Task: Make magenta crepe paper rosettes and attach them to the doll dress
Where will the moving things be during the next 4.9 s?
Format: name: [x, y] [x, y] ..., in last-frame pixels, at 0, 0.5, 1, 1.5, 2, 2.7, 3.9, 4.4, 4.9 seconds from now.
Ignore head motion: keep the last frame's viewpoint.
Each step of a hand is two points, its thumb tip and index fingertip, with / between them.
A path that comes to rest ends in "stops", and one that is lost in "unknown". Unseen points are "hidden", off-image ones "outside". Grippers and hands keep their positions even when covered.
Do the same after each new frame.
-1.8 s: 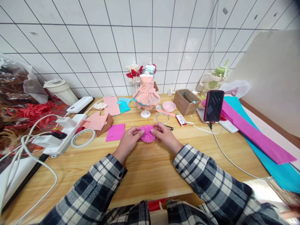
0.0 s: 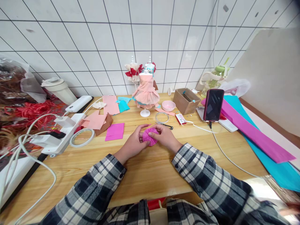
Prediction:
magenta crepe paper rosette: [150, 136] [149, 134] [146, 135] [145, 135] [145, 134] [145, 132] [148, 138] stops
left hand: [153, 142]/[150, 127] [151, 138]/[148, 128] [147, 132]/[145, 131] [147, 131]/[145, 131] [146, 130]/[145, 129] [149, 135]/[144, 125] [133, 132]/[139, 131] [135, 132]/[140, 131] [136, 133]/[141, 132]
right hand: [148, 134]/[149, 132] [149, 131]/[149, 129] [148, 131]/[149, 132] [149, 131]/[148, 132] [148, 131]/[148, 130] [150, 129]/[149, 128] [168, 120]/[165, 115] [191, 118]/[189, 120] [183, 124]/[184, 122]

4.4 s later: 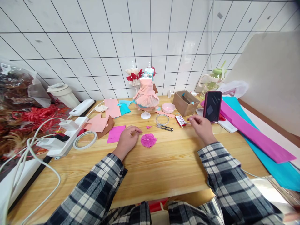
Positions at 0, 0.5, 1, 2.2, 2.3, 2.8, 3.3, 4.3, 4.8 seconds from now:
small white tape strip: hidden hidden hidden hidden hidden [181, 125] [183, 120] [149, 134] [148, 136]
left hand: [136, 134]/[141, 133] [137, 135]/[142, 134] [139, 135]/[143, 134] [182, 140]/[184, 132] [181, 141]/[182, 135] [180, 142]/[179, 138] [170, 133]/[171, 127] [146, 136]/[148, 137] [149, 140]/[151, 136]
right hand: [190, 119]/[188, 121] [183, 125]/[184, 123] [184, 127]/[181, 125] [181, 124]/[180, 125] [182, 124]/[181, 125] [183, 124]/[182, 124] [182, 123]/[181, 118] [152, 135]/[148, 129] [152, 137]/[151, 136]

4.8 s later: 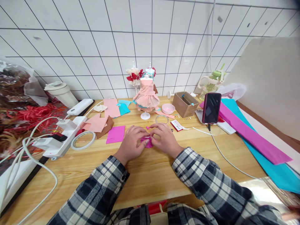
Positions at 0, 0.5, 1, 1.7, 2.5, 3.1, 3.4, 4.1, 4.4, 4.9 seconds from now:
small white tape strip: [148, 137] [148, 138] [145, 138] [158, 127] [157, 131] [157, 134] [155, 133] [160, 137] [157, 137] [155, 140]
left hand: [149, 140]/[151, 137] [146, 140]/[148, 140] [149, 137]/[149, 140] [136, 125]/[146, 128] [134, 124]/[150, 126] [134, 125]/[151, 126] [131, 123]/[149, 125] [133, 125]/[151, 130] [134, 125]/[151, 131] [135, 125]/[152, 129]
right hand: [152, 137]/[151, 137] [150, 141]/[149, 136] [148, 143]/[145, 143] [161, 128]/[160, 128] [159, 131]/[159, 133] [159, 135]/[158, 135] [158, 136]/[154, 131] [160, 138]/[155, 118] [158, 136]/[154, 120] [154, 140]/[157, 115]

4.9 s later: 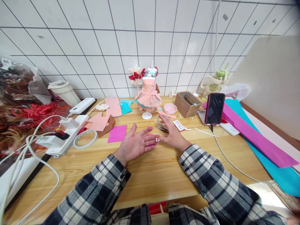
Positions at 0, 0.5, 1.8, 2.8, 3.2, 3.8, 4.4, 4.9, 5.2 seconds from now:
small white tape strip: [157, 140] [155, 138] [168, 122] hidden hidden hidden hidden hidden hidden
left hand: [136, 124]/[154, 129] [135, 124]/[151, 127] [132, 123]/[146, 123] [131, 123]/[145, 124] [131, 123]/[144, 123] [130, 123]/[143, 123] [132, 123]/[144, 123] stops
right hand: [156, 140]/[159, 115] [157, 140]/[158, 117] [169, 124]/[160, 125] [174, 126]/[170, 125] [172, 124]/[167, 120] [176, 123]/[169, 123] [184, 121]/[183, 116] [182, 125]/[179, 121] [183, 126]/[178, 120]

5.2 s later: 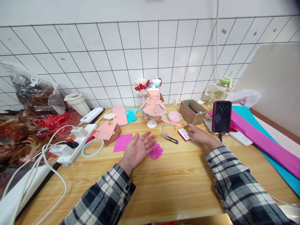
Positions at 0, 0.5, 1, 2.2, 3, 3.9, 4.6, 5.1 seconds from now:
small white tape strip: hidden hidden hidden hidden [157, 137] [157, 144] [161, 142] [157, 141]
left hand: [139, 133]/[150, 133] [141, 134]/[151, 134] [143, 135]/[152, 134] [145, 137]/[155, 136] [155, 142]/[152, 140] [158, 146]/[155, 147] [158, 147]/[159, 147] [156, 146]/[157, 146]
right hand: [190, 135]/[184, 128] [192, 128]/[190, 124] [187, 129]/[190, 128] [186, 132]/[183, 122] [160, 138]/[158, 137] [158, 145]/[158, 147] [163, 141]/[163, 142] [159, 145]/[157, 146]

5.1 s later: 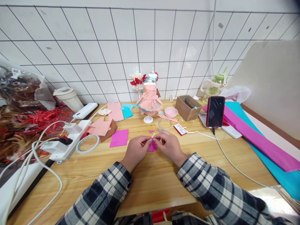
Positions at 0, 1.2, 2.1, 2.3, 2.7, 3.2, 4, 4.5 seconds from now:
small white tape strip: [153, 136] [153, 139] [152, 139] [152, 140] [153, 141] [154, 140] [161, 133] [192, 98]
left hand: [152, 141]/[154, 140] [152, 141]/[155, 143] [152, 142]/[155, 143] [152, 142]/[155, 143] [151, 144]/[152, 148] [153, 144]/[155, 146] [153, 142]/[155, 143] [156, 145]/[158, 147]
right hand: [155, 140]/[153, 140] [155, 139]/[154, 140] [154, 140]/[152, 140] [154, 140]/[152, 140] [153, 143]/[151, 142] [155, 139]/[156, 141] [162, 133]/[163, 134] [191, 102]/[190, 101]

